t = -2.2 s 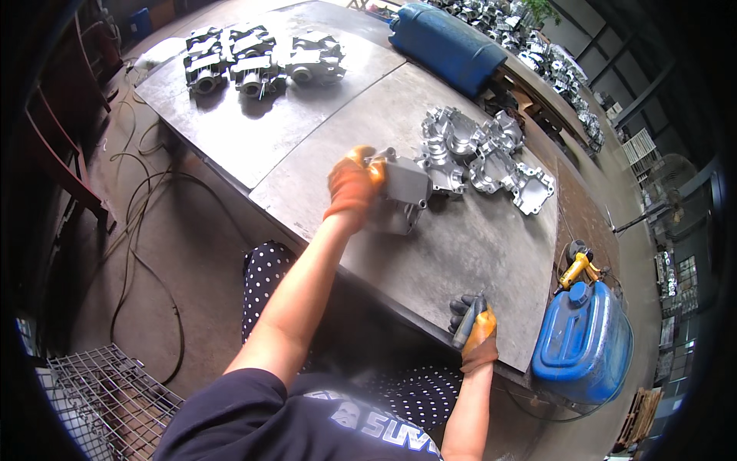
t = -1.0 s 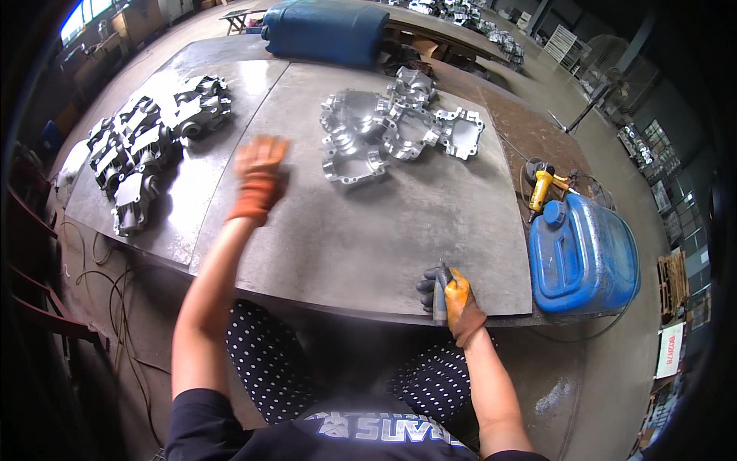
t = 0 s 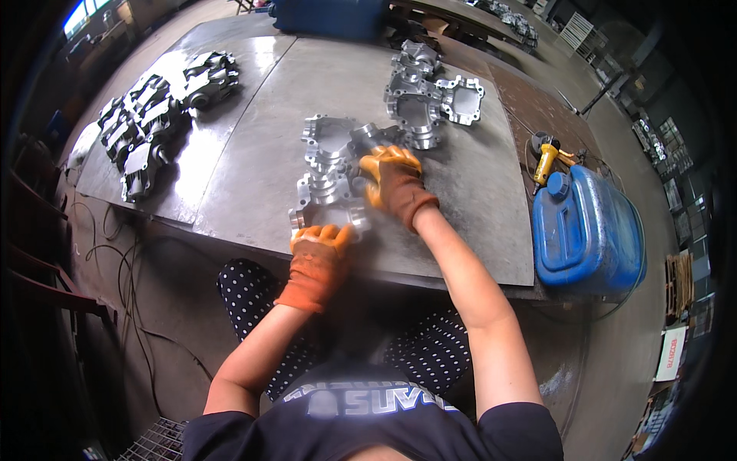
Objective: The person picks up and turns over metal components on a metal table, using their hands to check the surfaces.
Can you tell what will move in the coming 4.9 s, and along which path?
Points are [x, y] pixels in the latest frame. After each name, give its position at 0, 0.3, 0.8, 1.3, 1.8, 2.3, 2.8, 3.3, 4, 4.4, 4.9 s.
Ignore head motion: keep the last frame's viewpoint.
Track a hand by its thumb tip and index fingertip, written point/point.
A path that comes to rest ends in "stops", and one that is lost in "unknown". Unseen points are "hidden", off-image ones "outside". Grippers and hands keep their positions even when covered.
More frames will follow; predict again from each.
aluminium housing half: [328, 207] [269, 184] [307, 163] stops
aluminium housing half: [330, 141] [330, 141] [293, 135] [349, 214] [348, 223] [345, 222] [346, 218] [339, 220] [348, 218] [387, 215] [392, 216]
aluminium housing half: [380, 148] [380, 152] [427, 144] stops
grey-handled deburring tool: hidden hidden [407, 152] [426, 216] hidden hidden hidden hidden [394, 251] [460, 235] [450, 242]
left hand: [346, 253]/[350, 229] [280, 223]/[285, 204] [348, 151]/[327, 129] [361, 249]/[353, 235] [366, 265]/[358, 253] [370, 265]/[359, 253] [371, 267]/[359, 258] [329, 267]/[338, 251] [347, 260]/[343, 245] [403, 267]/[410, 226] [410, 264]/[399, 242]
right hand: [363, 184]/[364, 169] [393, 173]/[390, 165] [400, 150]/[404, 142] [426, 214]/[425, 200] [417, 235]/[415, 229] [419, 236]/[419, 230] [421, 241]/[422, 228] [423, 261]/[416, 256] [397, 265]/[387, 256] [458, 239]/[464, 230] [457, 227]/[458, 225]

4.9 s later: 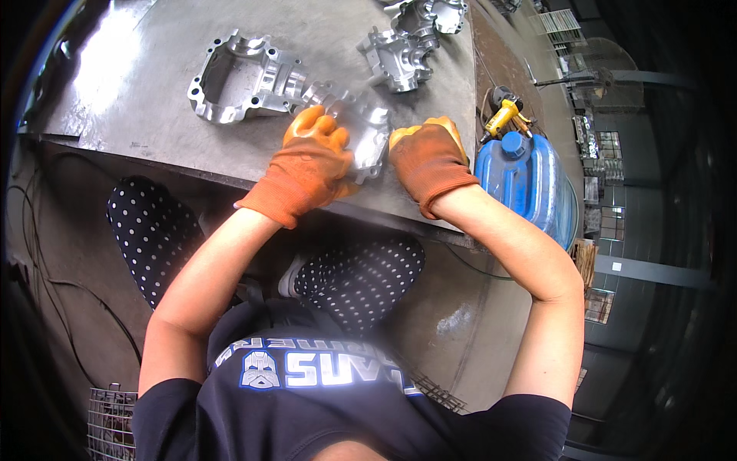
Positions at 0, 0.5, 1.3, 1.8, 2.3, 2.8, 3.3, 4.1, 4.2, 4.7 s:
aluminium housing half: [244, 78] [244, 78] [243, 114] [299, 151] [299, 151] [299, 151] [299, 151] [214, 142] [245, 136] [341, 90]
aluminium housing half: [347, 130] [341, 111] [311, 30] [265, 40] [264, 38] [266, 33] [273, 39] [277, 30] [274, 27] [249, 52]
grey-handled deburring tool: [400, 173] [389, 181] [361, 94] hidden hidden hidden hidden [325, 64] [348, 64] hidden
left hand: [348, 189]/[338, 161] [339, 133]/[357, 86] [301, 66]/[313, 27] [300, 81]/[275, 63] [300, 81]/[273, 65] [296, 83]/[271, 70] [258, 93]/[264, 64] [268, 69]/[270, 47] [282, 61]/[270, 42] [245, 98]/[253, 61]
right hand: [412, 157]/[412, 155] [384, 177]/[377, 172] [361, 81]/[354, 84] [327, 52]/[336, 44] [328, 52]/[335, 45] [340, 62]/[337, 51] [349, 72]/[343, 71] [319, 80]/[314, 75] [323, 75]/[321, 71] [346, 136]/[342, 128]

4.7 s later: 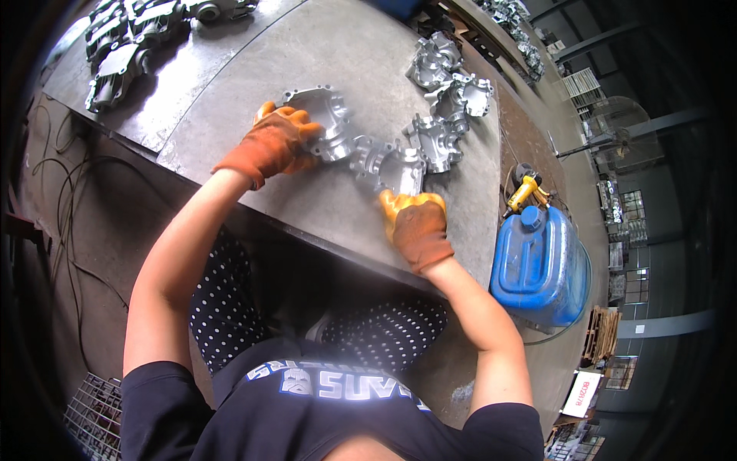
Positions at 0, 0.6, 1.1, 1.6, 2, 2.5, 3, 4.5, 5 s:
aluminium housing half: [316, 123] [305, 199] [311, 195] [313, 196] [309, 190] [312, 192] [314, 195] [343, 179] [342, 178]
left hand: [308, 162]/[318, 132] [339, 248]/[331, 213] [338, 249]/[327, 223] [340, 250]/[330, 222] [329, 252]/[326, 228] [308, 248]/[311, 221] [295, 245]/[305, 218] [344, 229]/[329, 211] [367, 227]/[355, 216]
right hand: [390, 206]/[386, 200] [371, 237]/[381, 229] [368, 235]/[378, 228] [367, 242]/[381, 233] [375, 247]/[380, 233] [367, 252]/[371, 247] [362, 254]/[360, 245] [395, 210]/[403, 198] [397, 199]/[399, 192]

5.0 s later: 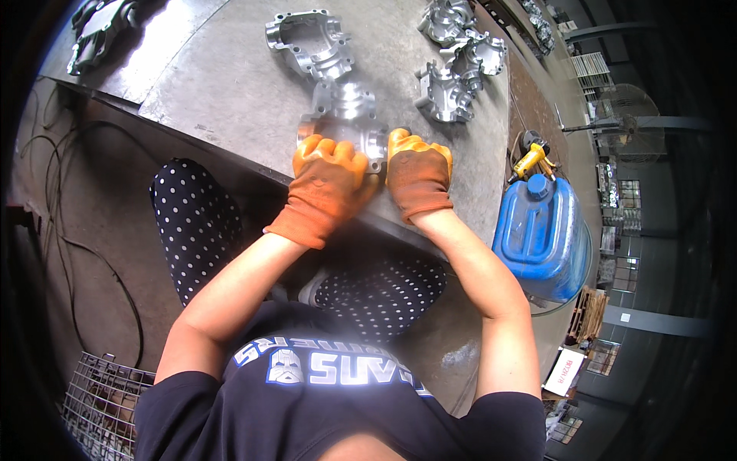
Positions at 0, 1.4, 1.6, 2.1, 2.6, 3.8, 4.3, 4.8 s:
aluminium housing half: [310, 45] [276, 55] [275, 38] [300, 80] stops
aluminium housing half: [344, 127] [365, 71] [347, 119] [309, 119] [291, 119] [304, 110] [295, 110] [293, 111]
grey-handled deburring tool: hidden hidden [416, 164] [391, 151] hidden hidden hidden hidden
left hand: [370, 182]/[357, 168] [209, 69]/[233, 54] [292, 74]/[307, 57] [310, 182]/[327, 155] [302, 173]/[290, 157] [295, 159]/[288, 148] [256, 150]/[267, 137] [243, 148]/[265, 137]
right hand: [403, 153]/[405, 146] [371, 95]/[382, 83] [390, 120]/[379, 117] [383, 152]/[391, 143] [358, 139]/[358, 127] [361, 154]/[360, 152] [351, 156]/[346, 149] [344, 169]/[333, 152]

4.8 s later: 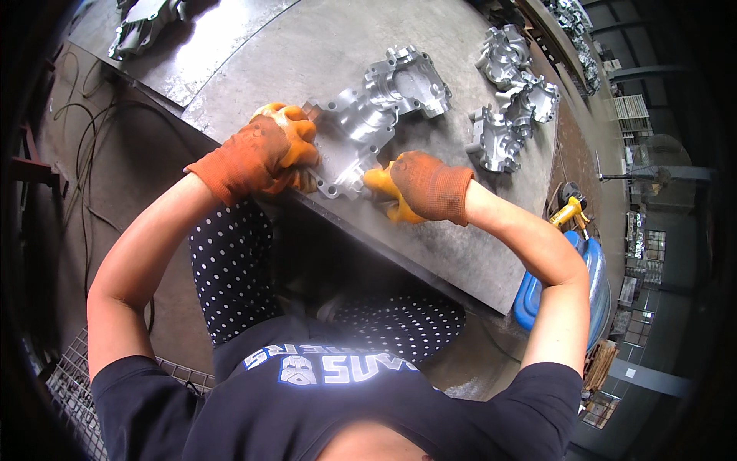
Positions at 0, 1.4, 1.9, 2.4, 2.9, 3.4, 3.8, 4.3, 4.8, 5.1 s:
aluminium housing half: [346, 142] [419, 169] [435, 169] [433, 152] [430, 151] [432, 151] [424, 154] [411, 168] [404, 170] [430, 145]
grey-handled deburring tool: hidden hidden hidden hidden hidden hidden hidden hidden [423, 223] [469, 197]
left hand: [290, 171]/[314, 164] [406, 216]/[411, 191] [444, 215]/[448, 161] [430, 207]/[433, 179] [428, 197]/[431, 185] [427, 193]/[429, 188] [413, 202]/[419, 184] [386, 211]/[405, 188] [371, 212]/[400, 190] [435, 197]/[447, 154]
right hand: [388, 208]/[380, 189] [470, 210]/[473, 206] [458, 194]/[462, 178] [462, 203]/[469, 186] [470, 199]/[474, 191] [464, 197]/[471, 191] [467, 216]/[463, 204] [446, 230]/[446, 224] [424, 238]/[416, 217] [459, 192]/[446, 192]

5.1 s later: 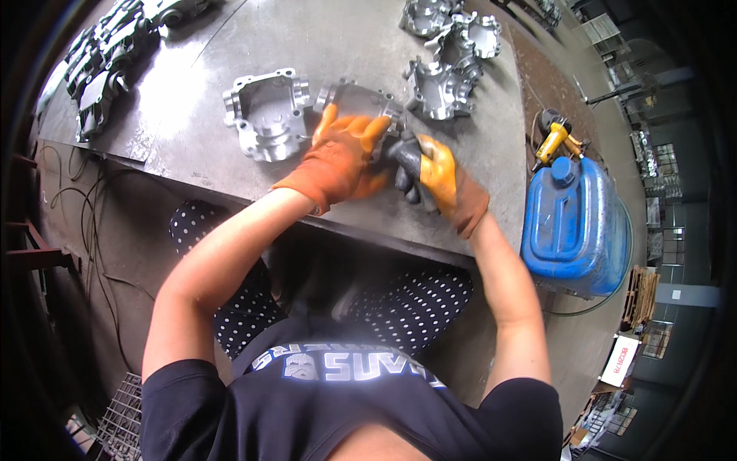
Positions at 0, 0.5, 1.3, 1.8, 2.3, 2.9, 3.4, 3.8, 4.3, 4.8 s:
aluminium housing half: [268, 113] [261, 147] [326, 182] [326, 182] [326, 182] [326, 182] [326, 182] [326, 182] [241, 162] [298, 89]
aluminium housing half: [358, 118] [326, 107] [295, 96] [291, 93] [290, 90] [284, 82] [288, 85] [289, 89] [283, 108] [283, 108]
grey-handled deburring tool: [411, 153] [378, 146] hidden hidden hidden hidden [346, 153] [342, 154] [404, 170] [401, 163]
left hand: [381, 166]/[380, 120] [318, 116]/[310, 104] [338, 160]/[330, 102] [341, 155]/[331, 102] [337, 154]/[332, 111] [296, 155]/[316, 106] [264, 160]/[309, 115] [260, 160]/[308, 117] [222, 205]/[233, 183] [298, 52]/[302, 47]
right hand: [396, 152]/[388, 156] [370, 146]/[379, 130] [380, 108]/[383, 100] [385, 106]/[386, 99] [384, 113]/[388, 100] [378, 129]/[379, 126] [361, 158]/[355, 148] [340, 161]/[336, 150] [392, 168]/[393, 166] [389, 165]/[393, 157]

